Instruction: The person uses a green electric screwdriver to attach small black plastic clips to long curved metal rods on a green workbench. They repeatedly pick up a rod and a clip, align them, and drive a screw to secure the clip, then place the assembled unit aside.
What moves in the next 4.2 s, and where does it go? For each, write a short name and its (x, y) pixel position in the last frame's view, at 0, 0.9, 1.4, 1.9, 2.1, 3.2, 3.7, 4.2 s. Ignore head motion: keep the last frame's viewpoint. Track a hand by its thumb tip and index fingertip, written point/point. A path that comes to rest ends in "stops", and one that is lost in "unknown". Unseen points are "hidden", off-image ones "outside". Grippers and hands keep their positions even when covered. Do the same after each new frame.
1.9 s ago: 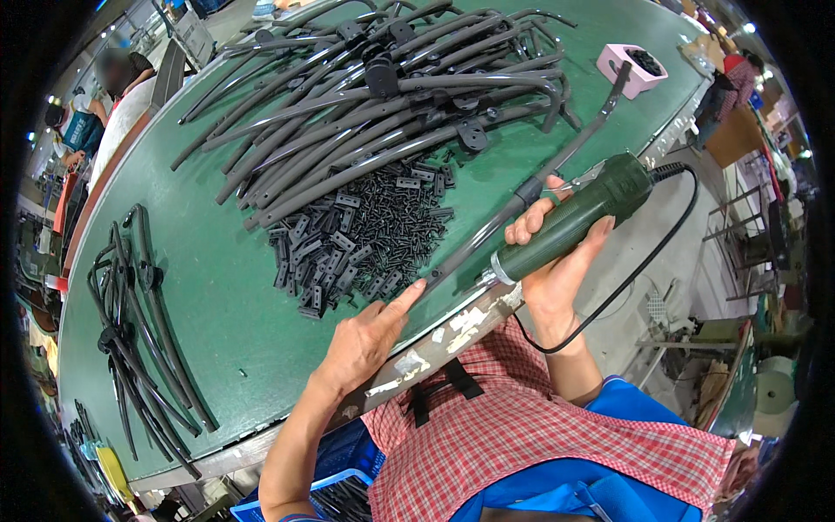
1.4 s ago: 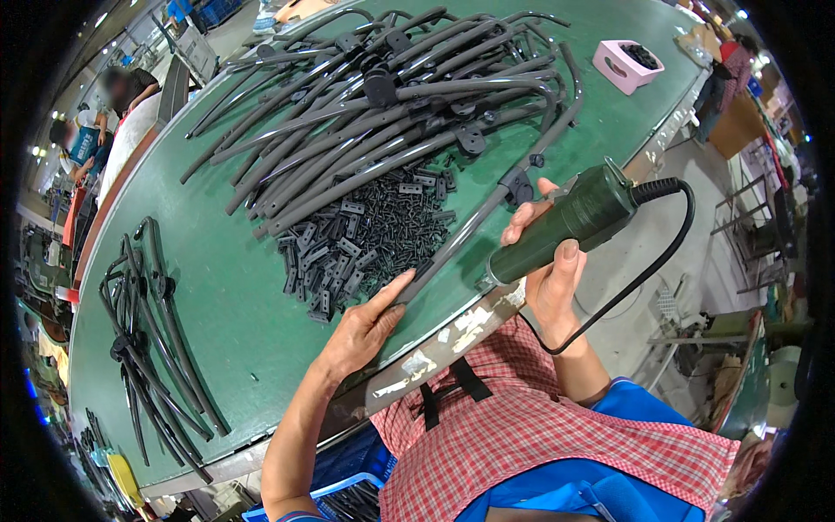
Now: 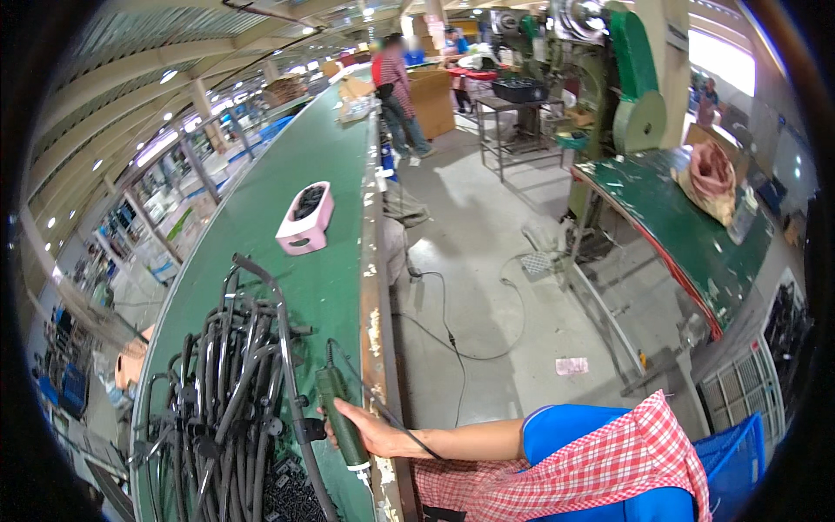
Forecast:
green electric screwdriver: (341, 415) (339, 415) (339, 416) (337, 421) (336, 423) (350, 413) (352, 411) (358, 407)
curved dark metal rod: (299, 422) (236, 418) (292, 407) (323, 367) (319, 366) (318, 416) outside outside
small black plastic clip: hidden hidden hidden hidden hidden (344, 507) outside hidden
left hand: outside outside outside/(325, 521) (364, 519)/(340, 498) outside/(339, 506) outside/(338, 516) outside outside
right hand: (337, 400)/(319, 414) (334, 399)/(317, 413) (333, 398)/(316, 413) (321, 403)/(303, 413) (332, 398)/(314, 408) (349, 385)/(328, 404) (352, 385)/(331, 404) (359, 381)/(338, 400)

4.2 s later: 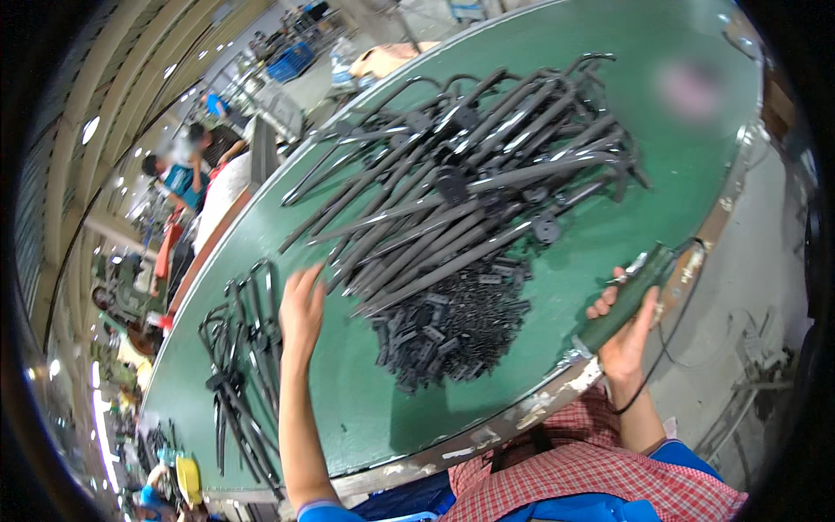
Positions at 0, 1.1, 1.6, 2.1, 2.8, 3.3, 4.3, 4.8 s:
green electric screwdriver: (625, 300) (592, 324) (592, 338) (603, 326) (587, 313) (592, 325) (585, 312) (578, 329)
curved dark metal rod: (450, 189) (590, 303) (574, 326) (574, 326) (574, 326) (574, 326) (574, 326) (560, 333)
small black plastic clip: hidden hidden hidden hidden hidden hidden (439, 370) (476, 371)
left hand: (315, 295)/(310, 278) (478, 394)/(478, 381) (500, 330)/(494, 321) (472, 328)/(471, 335) (462, 338)/(468, 345) (471, 340)/(475, 349) (445, 374)/(439, 360) (472, 385)/(466, 369)
right hand: (654, 285)/(616, 272) (624, 307)/(573, 285) (623, 322)/(575, 297) (649, 339)/(573, 269) (667, 358)/(585, 246) (667, 366)/(591, 256) (631, 287)/(577, 276) (655, 349)/(553, 268)

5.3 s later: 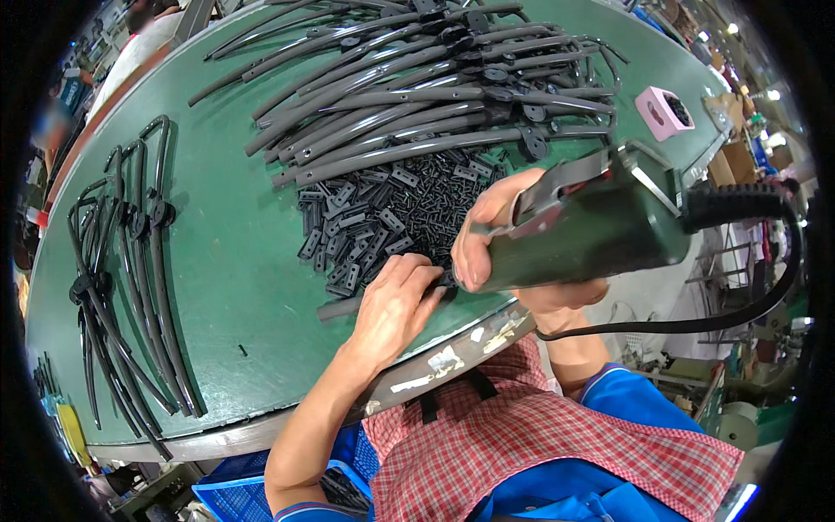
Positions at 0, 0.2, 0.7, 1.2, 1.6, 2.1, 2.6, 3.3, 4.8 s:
green electric screwdriver: (581, 230) (539, 236) (566, 195) (582, 197) (563, 189) (570, 196) (564, 210) (561, 185) (606, 262)
curved dark metal rod: (548, 248) (558, 250) (578, 242) (565, 236) (564, 238) (585, 247) (552, 250) (575, 249) (583, 210)
left hand: (437, 295)/(436, 274) (434, 292)/(433, 273) (429, 277)/(424, 250) (426, 269)/(420, 261) (431, 275)/(423, 271) (441, 287)/(434, 264) (429, 299)/(424, 275) (425, 299)/(428, 267) (369, 302)/(379, 272)
right hand: (596, 282)/(465, 200) (575, 242)/(434, 212) (609, 228)/(518, 151) (661, 231)/(555, 135) (639, 221)/(506, 136) (639, 236)/(504, 144) (633, 269)/(482, 158) (630, 175)/(537, 135) (646, 260)/(580, 241)

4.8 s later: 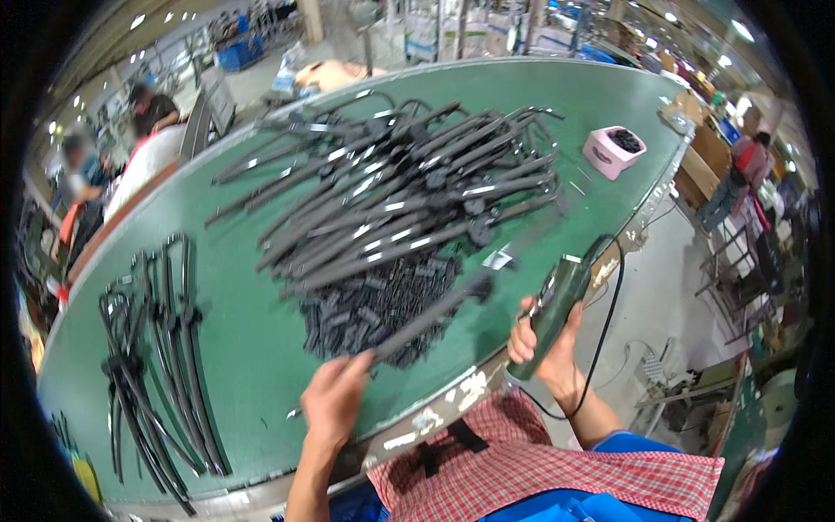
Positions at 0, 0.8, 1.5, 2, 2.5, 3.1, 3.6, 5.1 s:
green electric screwdriver: (549, 316) (551, 302) (552, 298) (525, 317) (525, 323) (578, 272) (562, 276) (535, 299)
curved dark metal rod: (475, 286) (169, 312) stops
curved dark metal rod: (444, 202) (439, 184) (529, 279) (532, 281) (520, 283) (520, 283) (520, 283) (505, 297)
left hand: (360, 381)/(363, 357) (344, 227)/(348, 218) (423, 351)/(416, 359) (446, 357)/(445, 335) (423, 307)/(420, 299) (432, 302)/(432, 306) (437, 308)/(442, 306) (419, 381)/(413, 366)
right hand: (587, 303)/(524, 304) (573, 292)/(535, 286) (577, 289)/(534, 278) (562, 296)/(495, 285) (562, 302)/(497, 289) (632, 303)/(558, 226) (621, 314)/(560, 227) (572, 275)/(526, 261)

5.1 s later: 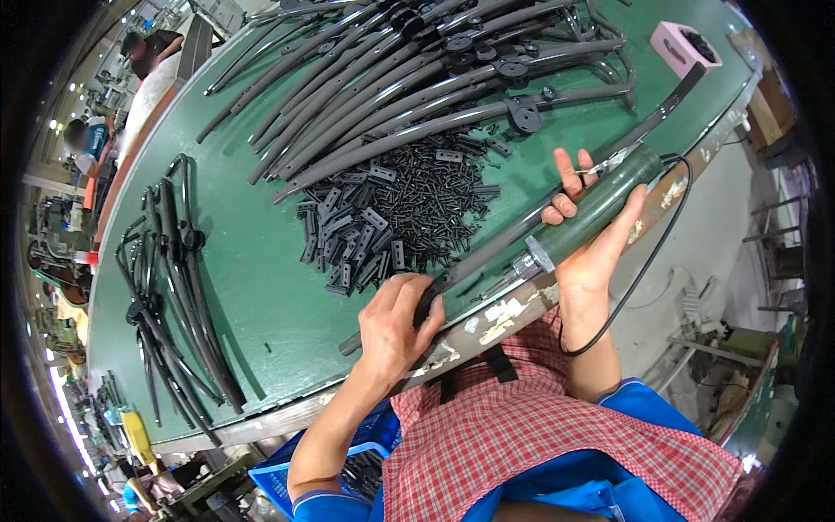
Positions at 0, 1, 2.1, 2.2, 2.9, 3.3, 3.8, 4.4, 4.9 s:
green electric screwdriver: (594, 209) (507, 273) (398, 242) (372, 225) (556, 144) (561, 200) (538, 137) (619, 189) (633, 187)
curved dark metal rod: (555, 200) (555, 213) (560, 194) (557, 197) (602, 180) (578, 196) stops
small black plastic clip: (427, 299) (450, 284) hidden hidden (443, 280) hidden hidden hidden hidden
left hand: (436, 300)/(428, 282) (446, 301)/(435, 286) (441, 299)/(435, 283) (441, 297)/(434, 276) (451, 292)/(442, 269) (409, 215)/(396, 199) (415, 215)/(414, 196) (418, 262)/(426, 244) (427, 265)/(441, 255)
right hand: (645, 188)/(586, 156) (633, 403)/(443, 158) (384, 298)/(362, 261) (387, 289)/(347, 257) (626, 124)/(469, 111) (587, 200)/(529, 149) (560, 145)/(498, 85) (662, 232)/(558, 115) (688, 203)/(598, 129)

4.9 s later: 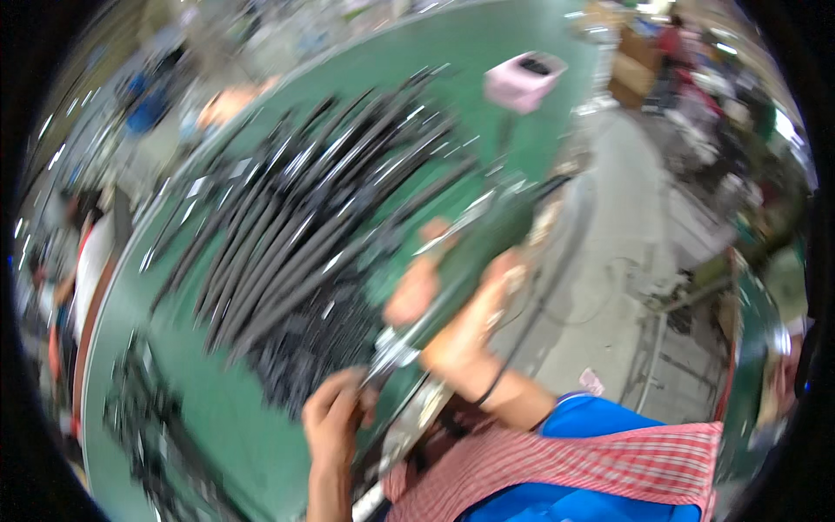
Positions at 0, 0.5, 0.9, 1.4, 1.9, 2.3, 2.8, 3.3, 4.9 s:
green electric screwdriver: (470, 265) (470, 271) (395, 360) (318, 407) (502, 270) (490, 272) (486, 271) (504, 298) (437, 318)
curved dark metal rod: (442, 283) (437, 283) (430, 301) (419, 313) (170, 308) (141, 391) (163, 393) stops
curved dark metal rod: (386, 235) (386, 235) (386, 235) (386, 235) (386, 235) (386, 235) (396, 227) (449, 283) (424, 295)
small black plastic clip: hidden (378, 400) (386, 392) (306, 415) (236, 428) (162, 437) hidden hidden hidden
left hand: (351, 384)/(361, 372) (384, 414)/(371, 389) (387, 403)/(378, 386) (389, 406)/(386, 396) (243, 438)/(228, 419) (188, 448)/(175, 441) (265, 346)/(257, 321) (350, 439)/(339, 420) (332, 361)/(333, 354)
right hand: (520, 251)/(429, 232) (535, 241)/(440, 221) (475, 396)/(333, 306) (332, 421)/(293, 410) (530, 242)/(476, 250) (516, 247)/(468, 257) (513, 244)/(466, 255) (543, 276)/(459, 280) (462, 285)/(397, 296)

